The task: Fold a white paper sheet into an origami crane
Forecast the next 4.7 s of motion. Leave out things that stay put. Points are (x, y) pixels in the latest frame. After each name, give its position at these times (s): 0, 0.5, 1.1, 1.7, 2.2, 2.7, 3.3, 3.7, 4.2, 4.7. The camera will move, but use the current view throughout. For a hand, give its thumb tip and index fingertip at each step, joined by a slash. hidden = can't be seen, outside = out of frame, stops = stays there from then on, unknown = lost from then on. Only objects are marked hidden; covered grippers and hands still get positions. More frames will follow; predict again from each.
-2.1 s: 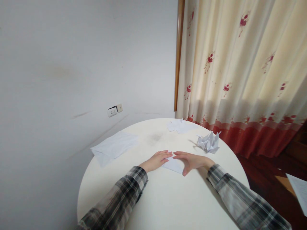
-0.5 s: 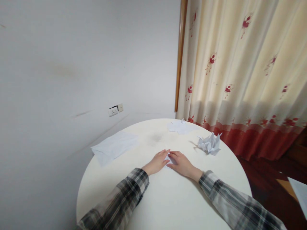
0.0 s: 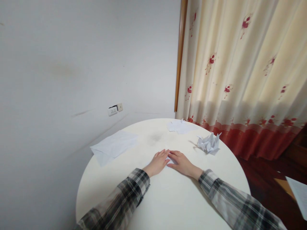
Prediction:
left hand: (169, 160)/(170, 152) (169, 160)/(170, 152) (165, 159)/(169, 151) (170, 162)/(170, 152) (171, 162)/(173, 157) (168, 162)/(174, 158) (167, 163)/(175, 158) (167, 163)/(174, 158) (166, 164)/(175, 158) (164, 164)/(177, 160)
right hand: (168, 165)/(166, 155) (168, 166)/(166, 154) (169, 167)/(169, 155) (169, 166)/(167, 155) (176, 150)/(175, 152) (171, 164)/(174, 154) (180, 170)/(175, 154) (184, 172)/(178, 154) (186, 174)/(178, 154) (185, 173)/(176, 157)

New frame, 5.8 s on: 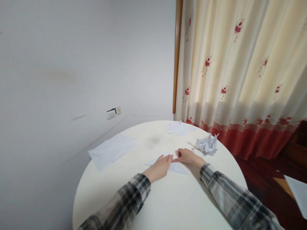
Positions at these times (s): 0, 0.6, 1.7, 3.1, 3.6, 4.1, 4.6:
folded white origami paper: (174, 165) (174, 166) (177, 174) (176, 173) (177, 173) (174, 170) (175, 168)
left hand: (165, 168)/(174, 158) (164, 168)/(174, 161) (178, 174)/(182, 170) (178, 173)/(182, 170) (177, 173)/(182, 169) (173, 167)/(177, 162) (173, 166)/(171, 155)
right hand: (174, 162)/(179, 158) (188, 177)/(180, 161) (176, 158)/(180, 159) (176, 153)/(180, 158) (176, 155)/(180, 158) (175, 160)/(173, 157) (176, 160)/(172, 157)

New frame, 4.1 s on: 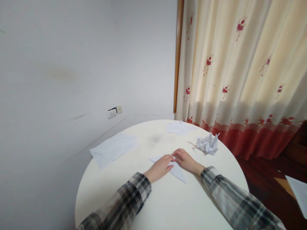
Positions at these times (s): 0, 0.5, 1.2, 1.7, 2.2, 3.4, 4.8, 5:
folded white origami paper: (174, 169) (175, 167) (177, 166) (176, 166) (176, 167) (175, 164) (171, 161) (171, 161)
left hand: (173, 166)/(177, 162) (173, 165)/(171, 154) (173, 173)/(175, 157) (174, 174)/(175, 158) (172, 173)/(174, 158) (168, 161)/(176, 156) (161, 158)/(168, 151) (162, 158)/(169, 151)

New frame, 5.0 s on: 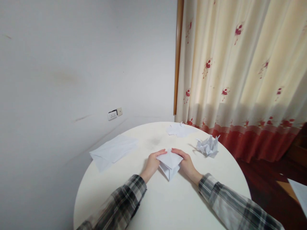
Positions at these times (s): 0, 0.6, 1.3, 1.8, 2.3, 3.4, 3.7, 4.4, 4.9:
folded white origami paper: (169, 164) (171, 167) (166, 173) (166, 172) (165, 172) (160, 169) (163, 176) (169, 172) (165, 170)
left hand: (161, 160)/(168, 154) (165, 156)/(172, 156) (166, 155)/(165, 154) (165, 154)/(166, 153) (165, 154)/(166, 153) (159, 151)/(158, 153) (165, 155)/(164, 156) (167, 158)/(166, 162) (162, 156)/(162, 158)
right hand: (178, 159)/(172, 153) (179, 161)/(173, 158) (174, 170)/(165, 165) (175, 169)/(166, 165) unknown

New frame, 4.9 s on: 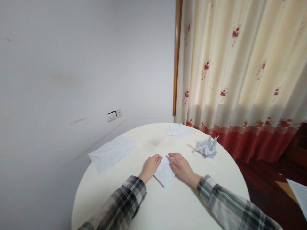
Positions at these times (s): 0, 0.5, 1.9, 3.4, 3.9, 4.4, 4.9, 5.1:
folded white origami paper: (165, 171) (164, 174) (165, 172) (167, 168) (167, 168) (168, 166) (165, 160) (165, 160)
left hand: (162, 157)/(162, 160) (163, 163)/(168, 159) (163, 158)/(167, 157) (157, 166)/(165, 156) (157, 166)/(165, 156) (160, 162)/(166, 152) (174, 174)/(175, 172) (171, 168)/(174, 167)
right hand: (172, 164)/(168, 157) (169, 168)/(165, 163) (170, 185)/(166, 159) (177, 168)/(167, 160) (177, 168)/(168, 159) (178, 166)/(170, 159) (174, 159)/(171, 158) (175, 162)/(170, 159)

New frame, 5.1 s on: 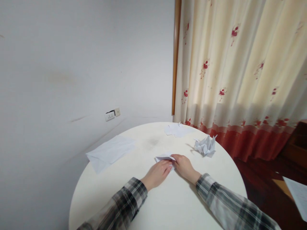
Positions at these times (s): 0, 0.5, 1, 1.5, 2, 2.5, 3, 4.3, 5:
left hand: (172, 168)/(175, 166) (169, 163)/(174, 160) (169, 164)/(174, 161) (168, 164)/(172, 160) (169, 165)/(173, 157) (171, 167)/(174, 159) (164, 161)/(166, 155) (168, 168)/(170, 158) (169, 171)/(171, 158)

